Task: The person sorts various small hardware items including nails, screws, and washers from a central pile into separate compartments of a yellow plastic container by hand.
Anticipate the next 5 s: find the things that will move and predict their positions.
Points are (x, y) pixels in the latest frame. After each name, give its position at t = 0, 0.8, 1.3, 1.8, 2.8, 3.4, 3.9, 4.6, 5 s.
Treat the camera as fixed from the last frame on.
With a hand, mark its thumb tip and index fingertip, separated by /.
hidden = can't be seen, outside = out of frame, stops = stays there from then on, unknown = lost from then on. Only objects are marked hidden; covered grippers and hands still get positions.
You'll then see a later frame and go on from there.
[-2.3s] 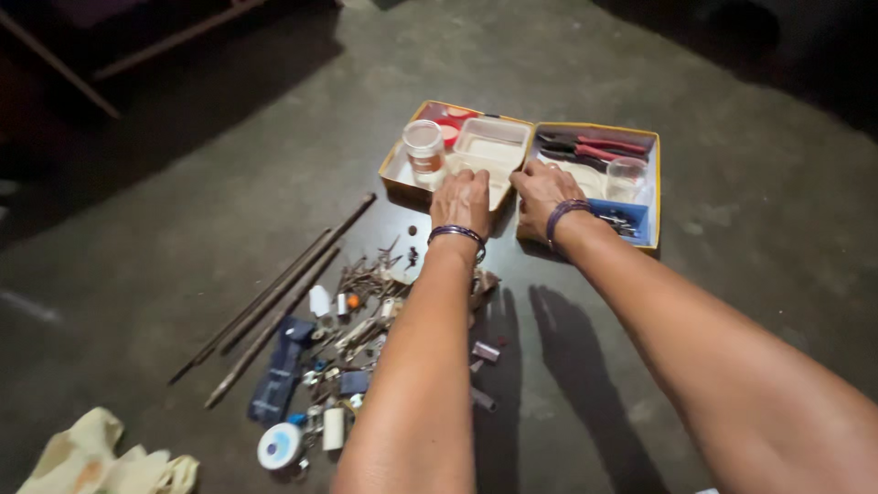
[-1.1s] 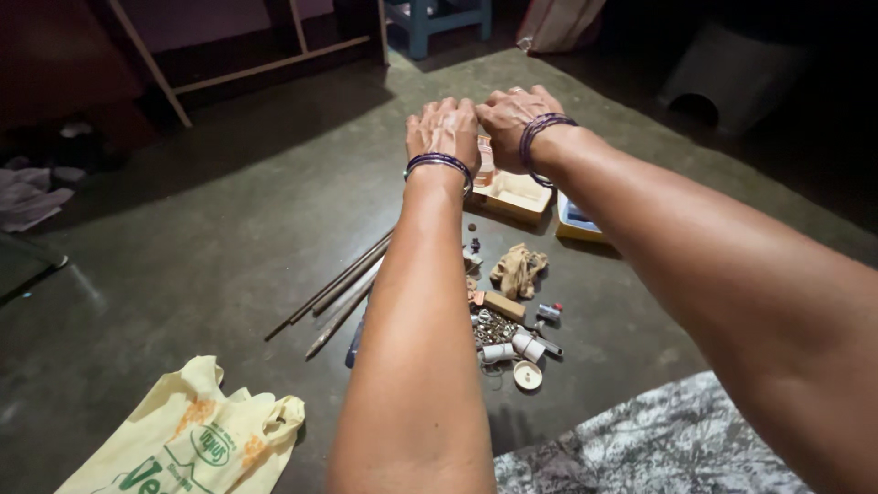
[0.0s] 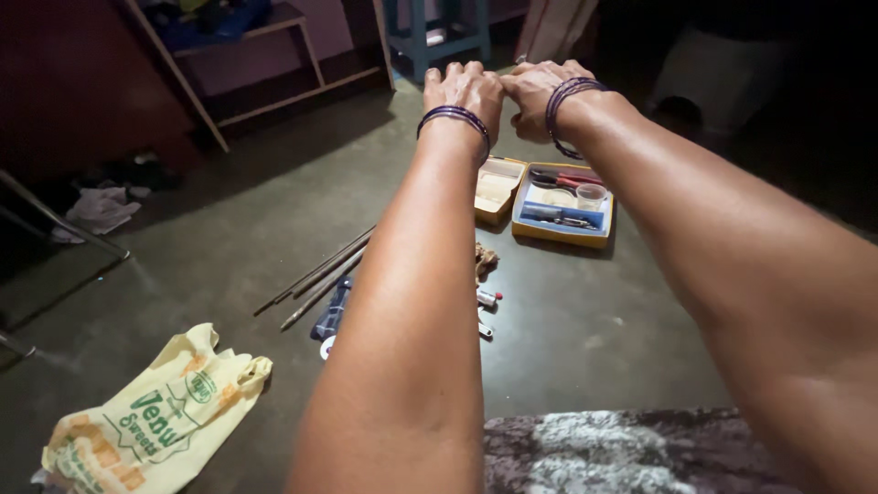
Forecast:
beige cloth rag: (486, 258) (486, 258) (486, 258) (486, 258) (486, 258) (445, 282) (405, 266) (444, 275) (429, 269)
tan rectangular block: (441, 310) (441, 310) (441, 310) (441, 310) (441, 310) (441, 310) (443, 310) (446, 282) (437, 263)
left hand: (482, 111)/(484, 90) outside outside (490, 155)/(492, 140) (432, 297)/(440, 282) (446, 270)/(433, 259) (397, 268)/(398, 245) (435, 261)/(436, 258) (424, 263)/(411, 254)
right hand: (523, 128)/(496, 86) (602, 29)/outside outside (536, 160)/(507, 121) (480, 294)/(455, 274) (444, 258)/(444, 250) (458, 332)/(458, 316) (456, 282)/(448, 282) (453, 266)/(445, 262)

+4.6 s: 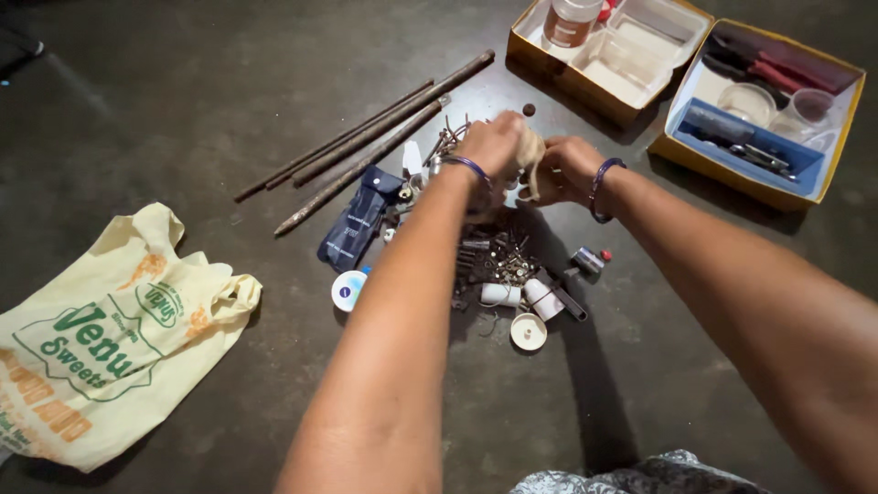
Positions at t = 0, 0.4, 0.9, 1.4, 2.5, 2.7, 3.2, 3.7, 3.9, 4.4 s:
beige cloth rag: (525, 148) (494, 137) (481, 79) (588, 76) (662, 127) stops
tan rectangular block: (538, 172) (548, 148) hidden hidden (646, 110) (702, 90) (685, 128) (688, 130) hidden hidden
left hand: (520, 126)/(518, 117) (504, 127)/(483, 104) (522, 85)/(479, 66) (583, 102)/(562, 78) (611, 128)/(615, 104) (644, 126)/(650, 114) (667, 139)/(676, 127) (666, 146)/(677, 125) (651, 125)/(668, 108) (571, 149)/(588, 128)
right hand: (541, 162)/(527, 157) (552, 144)/(537, 133) (560, 52)/(567, 90) (584, 89)/(566, 98) (654, 121)/(639, 111) (705, 101)/(702, 91) (701, 138)/(695, 117) (709, 129)/(703, 126) (707, 127)/(700, 120) (669, 137)/(642, 132)

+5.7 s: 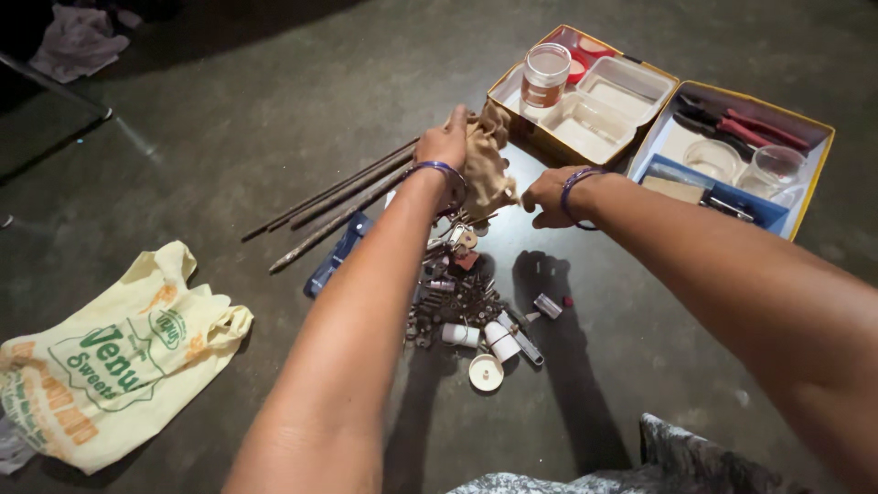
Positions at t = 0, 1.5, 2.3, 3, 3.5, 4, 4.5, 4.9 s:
beige cloth rag: (484, 162) (331, 246) (345, 221) (365, 251) (353, 279) (344, 277) (341, 270) (349, 269)
left hand: (465, 107)/(457, 138) (345, 232)/(343, 216) (363, 225)/(360, 205) (384, 219)/(396, 197) (362, 248)/(383, 230) (346, 267)/(351, 260) (342, 268)/(353, 253) (353, 263)/(353, 244)
right hand: (538, 229)/(529, 212) (430, 259)/(414, 253) (427, 247)/(409, 234) (464, 232)/(457, 229) (444, 262)/(431, 254) (417, 288)/(402, 281) (408, 310)/(389, 308) (409, 310)/(397, 300)

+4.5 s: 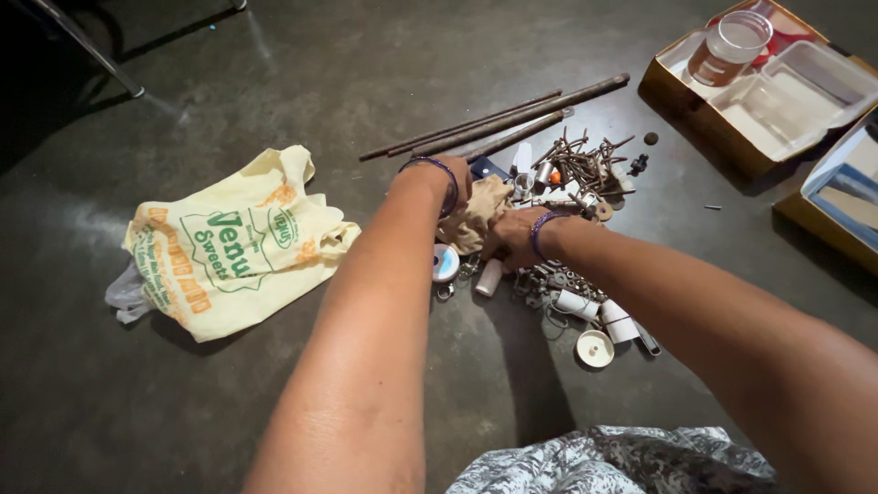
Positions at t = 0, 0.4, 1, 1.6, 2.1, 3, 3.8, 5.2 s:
beige cloth rag: (476, 213) (482, 216) (516, 197) (600, 159) (655, 106) (646, 106) (602, 178) (600, 160)
white cylindrical capacitor: (490, 277) (485, 269) (562, 194) hidden hidden hidden hidden (696, 78)
left hand: (453, 210)/(464, 198) (466, 208)/(467, 188) (530, 159)/(518, 160) (654, 91)/(613, 117) (665, 134)/(666, 112) (633, 140)/(635, 107) (643, 148)/(628, 139) (643, 127)/(640, 114)
right hand: (507, 270)/(486, 262) (508, 269)/(496, 256) (566, 196)/(564, 179) (642, 107)/(623, 115) (681, 85)/(674, 119) (662, 76)/(656, 122) (661, 89)/(658, 117) (682, 90)/(677, 90)

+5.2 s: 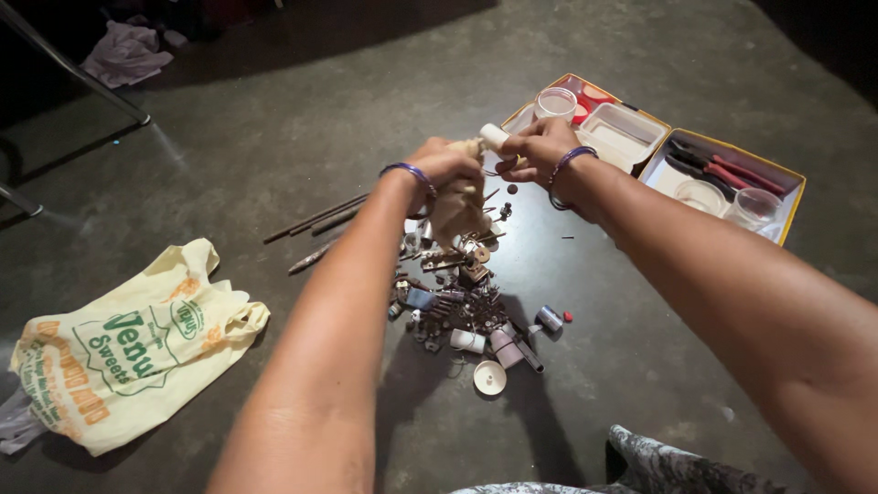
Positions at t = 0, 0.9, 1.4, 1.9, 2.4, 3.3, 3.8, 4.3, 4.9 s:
beige cloth rag: (457, 206) (480, 215) (390, 199) (420, 199) (392, 148) (383, 237) stops
white cylindrical capacitor: (495, 137) (507, 131) (464, 160) hidden hidden (464, 163) (561, 83) (555, 83) (541, 96)
left hand: (481, 177)/(480, 168) (506, 187)/(500, 177) (402, 195)/(387, 169) (413, 150)/(424, 163) (405, 134)/(407, 148) (444, 188)/(430, 164) (559, 121)/(550, 104) (537, 100)/(542, 84) (531, 110)/(540, 95)
right hand: (503, 147)/(501, 148) (513, 137)/(508, 137) (479, 155)/(468, 154) (426, 169)/(422, 157) (431, 147)/(437, 166) (461, 152)/(475, 153) (566, 86)/(567, 90) (558, 88)/(562, 72) (548, 101)/(547, 98)

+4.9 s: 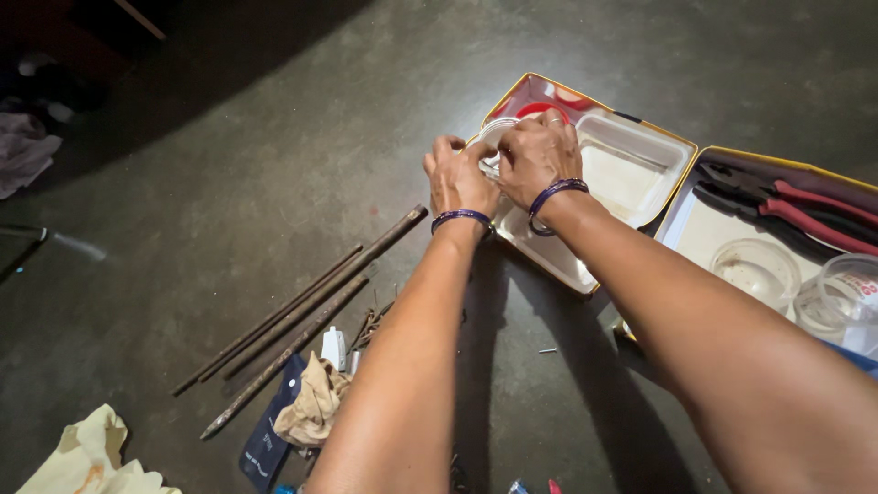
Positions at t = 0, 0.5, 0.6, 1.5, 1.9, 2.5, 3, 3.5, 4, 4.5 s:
white cylindrical capacitor: (491, 165) (512, 181) (512, 181) hidden hidden hidden hidden hidden hidden hidden
white cylindrical capacitor: outside outside outside outside outside outside outside outside outside (397, 492)
left hand: (484, 176)/(493, 151) (458, 194)/(479, 162) (455, 207)/(476, 174) (366, 395)/(388, 363) (333, 460)/(341, 425) outside outside outside outside/(458, 477) (417, 476)/(402, 430)
right hand: (506, 158)/(504, 151) (556, 140)/(541, 128) (552, 148)/(532, 136) (477, 344)/(458, 341) (430, 400)/(418, 396) outside outside outside outside (427, 448)/(425, 428)

